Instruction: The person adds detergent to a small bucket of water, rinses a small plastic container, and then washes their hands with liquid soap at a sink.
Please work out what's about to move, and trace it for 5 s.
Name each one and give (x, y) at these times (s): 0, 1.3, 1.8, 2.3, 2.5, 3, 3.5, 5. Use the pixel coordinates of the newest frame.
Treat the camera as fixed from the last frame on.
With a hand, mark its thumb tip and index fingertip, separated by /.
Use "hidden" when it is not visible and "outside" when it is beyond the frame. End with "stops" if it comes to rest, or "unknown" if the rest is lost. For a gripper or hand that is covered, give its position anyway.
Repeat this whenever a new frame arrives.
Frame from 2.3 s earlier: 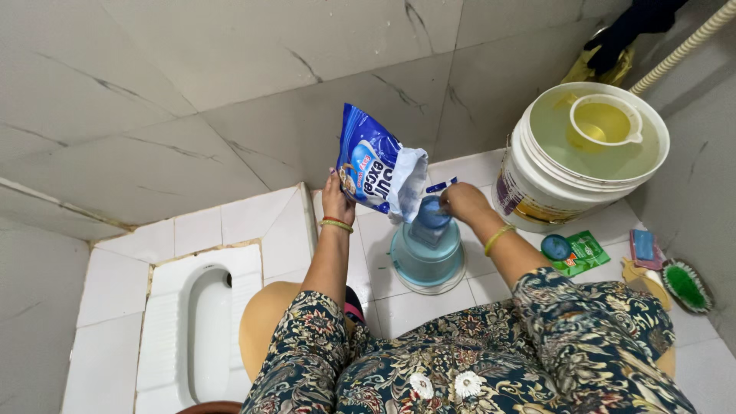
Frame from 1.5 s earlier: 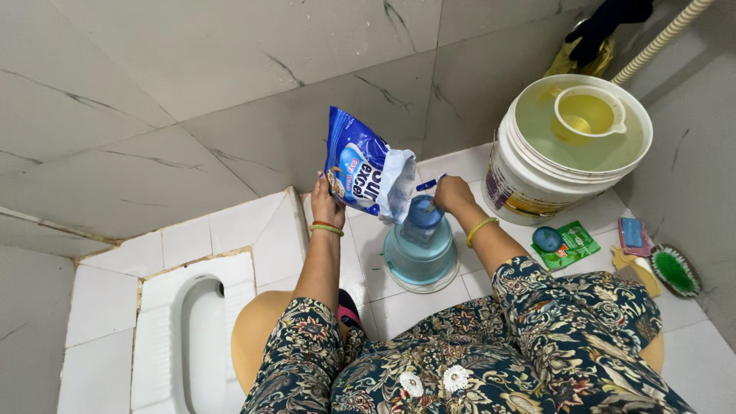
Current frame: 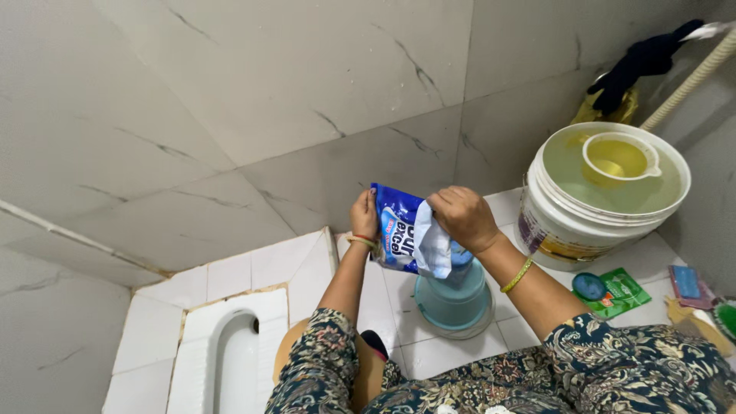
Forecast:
blue Surf Excel detergent packet: (407, 231) (408, 218) (412, 220) (451, 226) (463, 231) (471, 229) (476, 187) (684, 287)
left hand: (373, 191)/(376, 194) (373, 194)/(376, 191) (373, 200)/(379, 199) (446, 205)/(428, 192) (473, 224)/(452, 201) (484, 239)/(468, 212) (445, 170)/(436, 171) (548, 262)/(547, 262)
right hand: (436, 204)/(434, 203) (439, 228)/(442, 216) (449, 239)/(449, 241) (487, 237)/(487, 230) (493, 226)/(500, 216) (482, 243)/(481, 240) (591, 241)/(586, 241) (713, 307)/(704, 309)

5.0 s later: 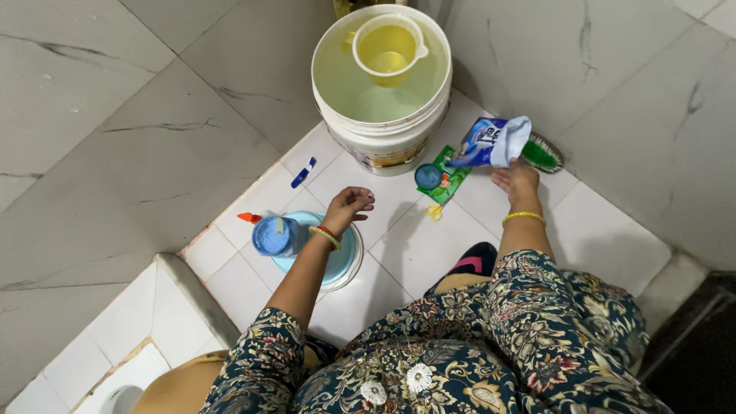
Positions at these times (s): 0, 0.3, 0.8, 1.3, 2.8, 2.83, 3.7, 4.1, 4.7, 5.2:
clear plastic jar: (279, 236) (279, 236) (279, 236) (279, 236) (276, 245) (276, 247) (275, 249) (283, 241) (288, 239) (292, 246)
green jar lid: (428, 176) (428, 176) (426, 174) (384, 184) (268, 249) (269, 249) (276, 251) (295, 233) (310, 228) (310, 243)
left hand: (366, 198)/(368, 194) (376, 192)/(375, 184) (358, 173)/(357, 162) (282, 196)/(272, 175) (289, 259)/(270, 214) (289, 259)/(269, 215) (285, 265)/(271, 221) (292, 261)/(273, 218) (299, 260)/(277, 222) (297, 264)/(283, 226)
right hand: (509, 157)/(505, 161) (454, 185)/(471, 170) (420, 196)/(430, 158) (381, 200)/(394, 169) (288, 256)/(247, 243) (288, 258)/(248, 241) (292, 261)/(252, 239) (278, 236)/(314, 218) (291, 220)/(329, 229) (287, 236)/(313, 212)

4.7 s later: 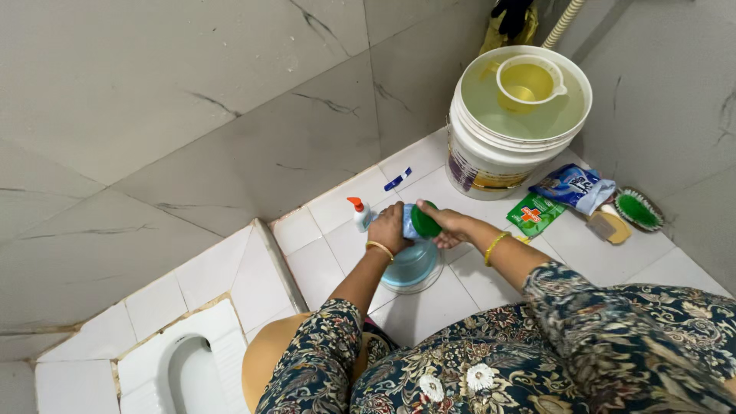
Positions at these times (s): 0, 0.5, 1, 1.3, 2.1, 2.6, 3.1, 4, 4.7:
clear plastic jar: (408, 223) (410, 230) (392, 224) (393, 226) (393, 225) (393, 227) (400, 224) (405, 223) (398, 218)
green jar lid: (425, 220) (427, 231) (404, 223) (407, 222) (405, 222) (402, 218) (409, 216) (419, 217) (408, 208)
left hand: (412, 246)/(402, 205) (408, 249)/(407, 210) (393, 247)/(392, 204) (392, 247)/(392, 205) (391, 247)/(389, 206) (391, 248)/(387, 208) (412, 248)/(395, 209) (408, 243)/(395, 205) (411, 242)/(387, 205)
right hand: (417, 205)/(439, 226) (414, 218)/(432, 206) (418, 239)/(392, 209) (422, 239)/(390, 214) (424, 238)/(389, 220) (408, 243)/(389, 206) (395, 217)/(412, 196) (403, 208)/(430, 202) (396, 214)/(416, 193)

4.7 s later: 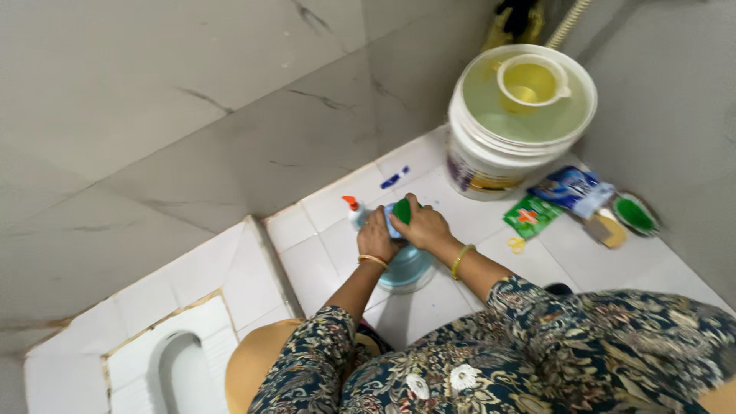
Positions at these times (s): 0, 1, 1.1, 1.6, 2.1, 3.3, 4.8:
clear plastic jar: (392, 221) (671, 237) (674, 247) (647, 256) (652, 262) stops
green jar lid: (403, 212) (679, 221) (687, 238) (682, 249) (677, 259) stops
small light blue bucket: (405, 265) (405, 265) (405, 265) (405, 265) (405, 265) (421, 181) (420, 182)
left hand: (406, 245)/(382, 207) (559, 216)/(553, 215) (557, 216)/(558, 213) (535, 221)/(545, 204) (421, 191)/(415, 171) (373, 182)/(381, 189) (389, 204)/(383, 196)
right hand: (391, 217)/(411, 195) (655, 231)/(709, 219) (663, 243)/(715, 241) (662, 247)/(689, 249) (549, 169)/(527, 179) (439, 184)/(456, 170) (451, 198)/(463, 188)

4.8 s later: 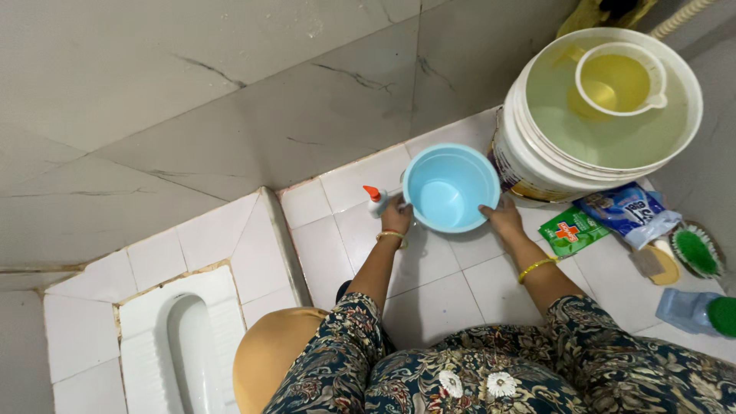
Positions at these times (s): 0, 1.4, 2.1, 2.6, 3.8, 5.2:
white soap bottle with orange pump: (377, 202) (526, 243) (540, 257) (532, 256) (532, 236) (532, 135)
left hand: (410, 204)/(404, 192) (494, 230)/(494, 198) (464, 222)/(521, 220) (461, 218)/(518, 215) (560, 288)/(522, 230) (569, 133)/(543, 97)
right hand: (481, 208)/(497, 195) (524, 256)/(621, 188) (531, 273)/(592, 238) (516, 268)/(559, 230) (553, 240)/(617, 181) (557, 150)/(554, 143)

